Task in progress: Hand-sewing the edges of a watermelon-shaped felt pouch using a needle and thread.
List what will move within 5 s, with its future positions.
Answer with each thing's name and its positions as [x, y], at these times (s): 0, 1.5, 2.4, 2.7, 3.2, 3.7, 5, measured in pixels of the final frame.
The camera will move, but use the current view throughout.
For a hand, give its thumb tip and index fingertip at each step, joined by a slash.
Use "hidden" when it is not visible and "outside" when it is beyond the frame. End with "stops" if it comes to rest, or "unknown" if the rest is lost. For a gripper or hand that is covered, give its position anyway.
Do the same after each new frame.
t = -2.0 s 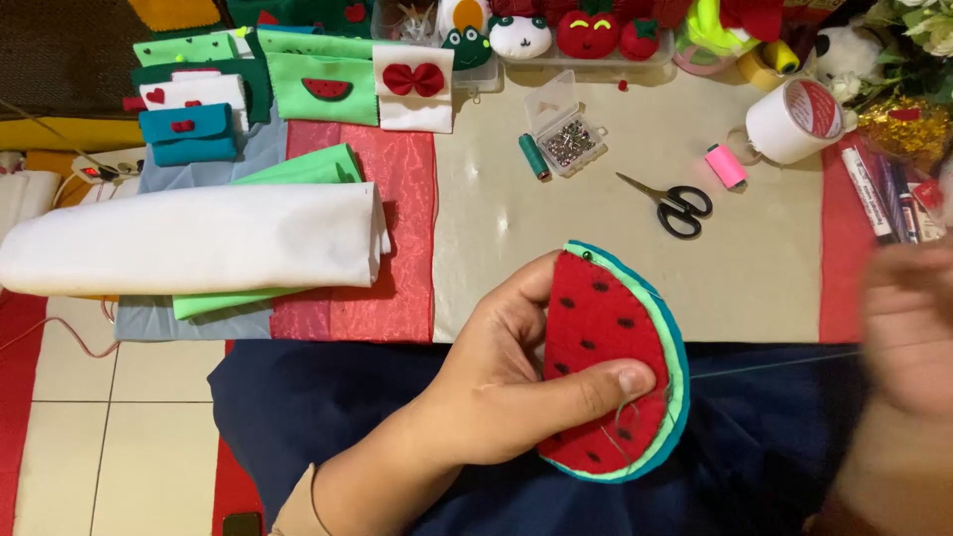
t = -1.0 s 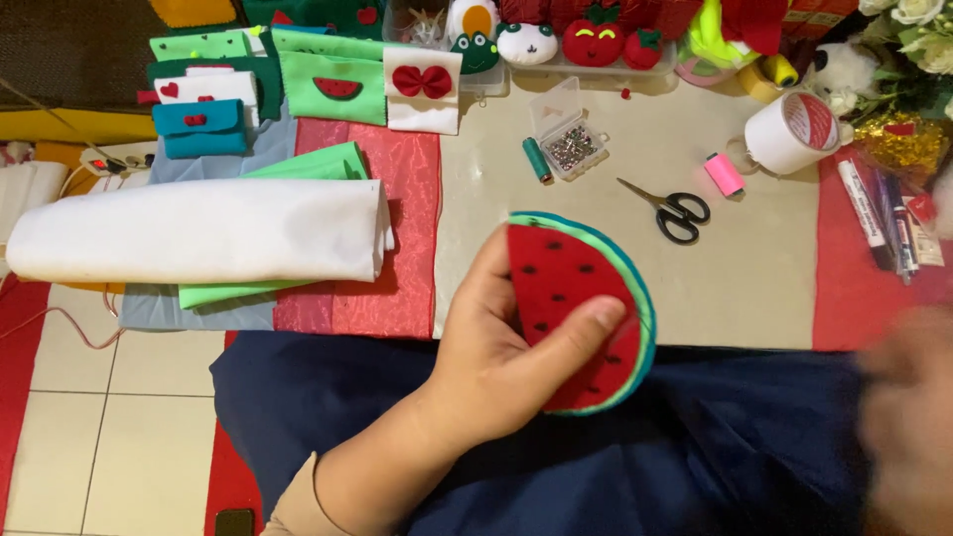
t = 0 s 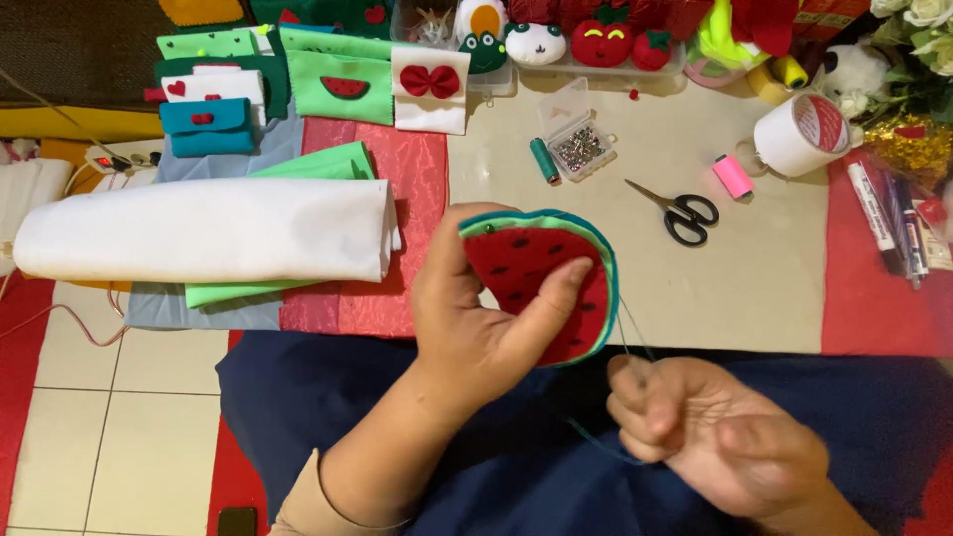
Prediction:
watermelon-shaped felt pouch: [548, 283] [510, 321] [538, 303] [564, 314] [579, 331] [588, 335] [593, 345]
sewing needle with green thread: [622, 339] hidden hidden [746, 279] [656, 333] hidden hidden
left hand: [578, 265]/[522, 233] [537, 323]/[529, 280] [568, 312]/[555, 278] [605, 329]/[591, 305] [614, 337]/[608, 329] [624, 346]/[615, 348] [630, 355]/[629, 348]

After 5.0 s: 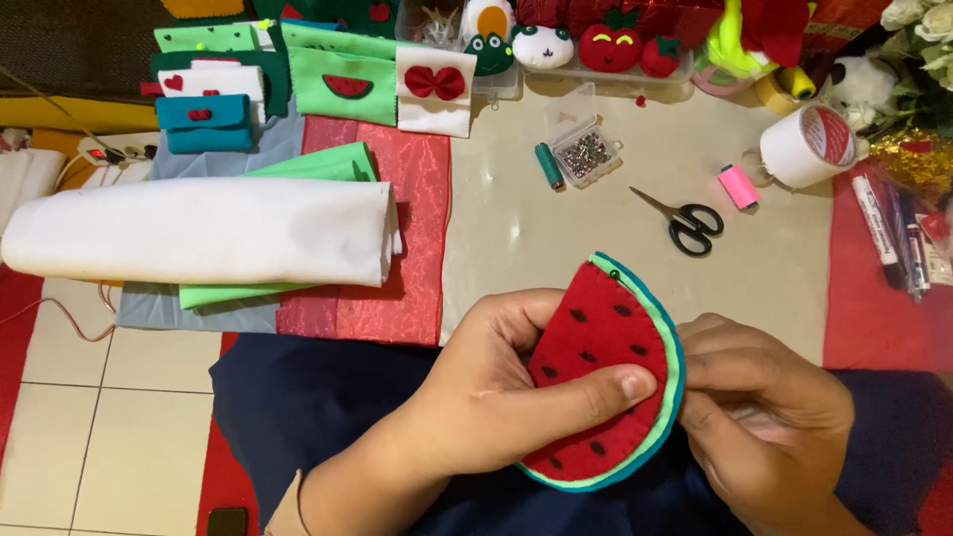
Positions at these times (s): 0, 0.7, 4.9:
watermelon-shaped felt pouch: [605, 369] [610, 373] [477, 226]
left hand: [645, 381]/[642, 373] [651, 386]/[651, 371] [485, 193]/[480, 199]
right hand: [670, 392]/[666, 371] [670, 399]/[672, 381] outside

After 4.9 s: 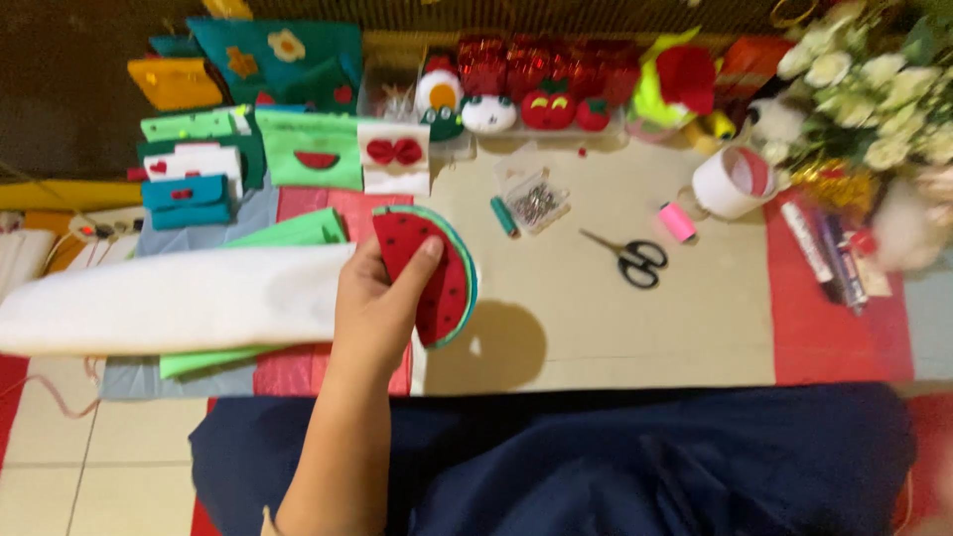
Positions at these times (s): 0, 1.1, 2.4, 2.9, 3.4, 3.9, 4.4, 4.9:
watermelon-shaped felt pouch: [429, 274] [497, 388] [499, 393] [502, 409] [500, 408] [505, 418] [517, 409] [533, 417]
sewing needle with green thread: hidden [567, 435] [576, 427] [574, 427] [574, 439] [583, 434] [589, 427] [600, 438]
left hand: [434, 245]/[431, 250] [520, 391]/[507, 386] [533, 402]/[518, 385] [538, 416]/[531, 390] [537, 407]/[540, 416] [539, 422]/[546, 420] [544, 407]/[546, 410] [554, 415]/[562, 438]
right hand: outside/[942, 353] [579, 463]/[646, 434] [581, 445]/[649, 437] [575, 445]/[644, 432] [582, 462]/[659, 461] [595, 444]/[674, 455] [606, 443]/[682, 459] [617, 454]/[690, 461]

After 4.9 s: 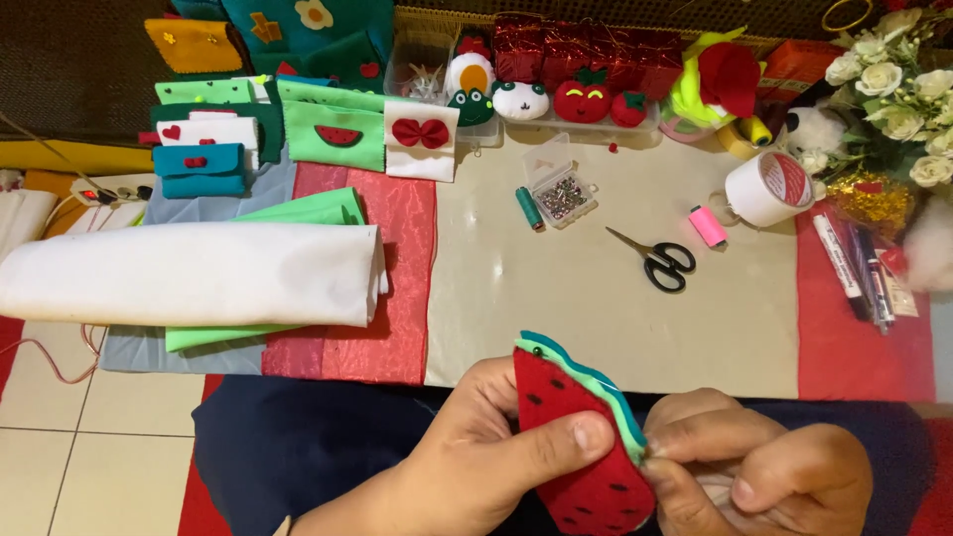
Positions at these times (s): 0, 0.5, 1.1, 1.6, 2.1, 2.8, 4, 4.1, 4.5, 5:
watermelon-shaped felt pouch: [581, 429] [585, 436] [585, 440] [592, 440] [592, 445] [592, 453] [571, 402] [566, 392] [545, 381] [529, 382]
sewing needle with green thread: [645, 454] [645, 472] [648, 472] [653, 472] [656, 480] hidden [764, 378] hidden hidden hidden
left hand: [606, 429]/[611, 454] [608, 434]/[620, 451] [605, 436]/[626, 457] [612, 435]/[614, 466] [616, 444]/[618, 460] [624, 464]/[622, 464] [607, 405]/[593, 399] [595, 391]/[582, 371] [578, 366]/[565, 356] [563, 365]/[556, 352]
right hand: [663, 473]/[750, 487] [657, 477]/[745, 488] [659, 487]/[759, 498] [669, 487]/[759, 494] [670, 492]/[758, 496] [657, 513]/[709, 452] [811, 347]/[791, 364] [928, 351]/[902, 362] unknown

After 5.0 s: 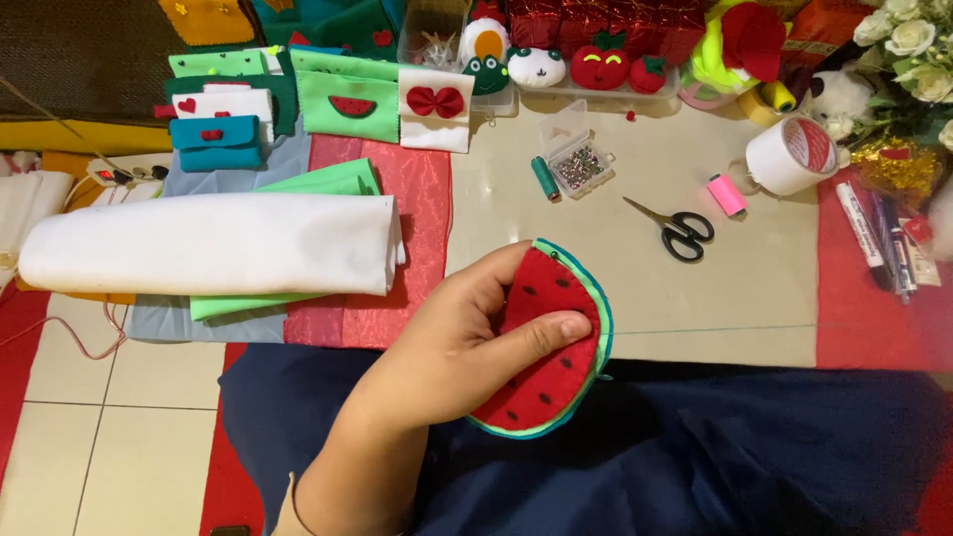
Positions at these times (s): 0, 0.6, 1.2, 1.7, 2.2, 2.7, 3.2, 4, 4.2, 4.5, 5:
watermelon-shaped felt pouch: [545, 338] [543, 326] [547, 336] [555, 353] [550, 319] [560, 304] [579, 304] [584, 326] [582, 330] [584, 346] [593, 395]
left hand: [579, 320]/[572, 309] [575, 308]/[571, 296] [580, 328]/[577, 312] [587, 385]/[588, 259] [588, 323]/[588, 295] [600, 343]/[588, 256] [608, 347]/[615, 265] [607, 335]/[544, 198] [606, 339]/[551, 210] [603, 367]/[583, 247] [612, 381]/[618, 260]

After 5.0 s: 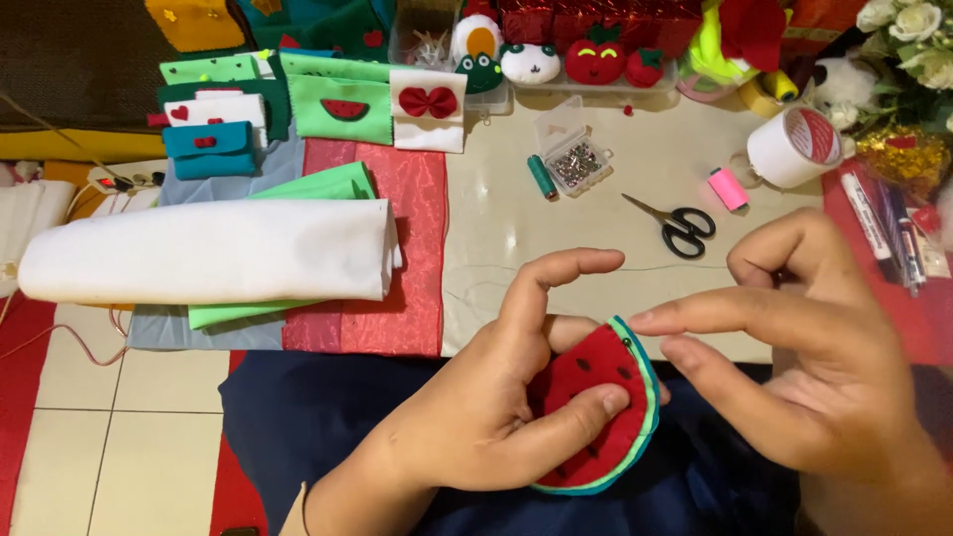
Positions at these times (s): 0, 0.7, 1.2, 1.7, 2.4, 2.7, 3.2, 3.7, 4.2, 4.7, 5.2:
watermelon-shaped felt pouch: [599, 408] [574, 334] [544, 326] [557, 272] [554, 309] [551, 318] [569, 351] [582, 368] [562, 355] [439, 252] [268, 215]
sewing needle with green thread: hidden hidden [559, 233] [615, 203] [620, 298] [624, 367] [636, 346] [656, 358] hidden hidden hidden
left hand: [618, 394]/[623, 266] [581, 330]/[577, 226] [549, 314]/[536, 216] [563, 252]/[514, 197] [579, 326]/[564, 274] [580, 338]/[565, 291] [597, 366]/[597, 292] [612, 381]/[623, 309] [593, 359]/[604, 289] [440, 213]/[438, 156] [251, 173]/[233, 124]
right hand: [666, 338]/[651, 307] [603, 290]/[595, 285] [564, 208]/[560, 208] [642, 168]/[622, 155] [680, 387]/[661, 388] [620, 385]/[624, 348] [645, 347]/[642, 316] [671, 328]/[684, 319] [649, 269]/[655, 275] [659, 269]/[668, 267] [775, 265]/[770, 267]

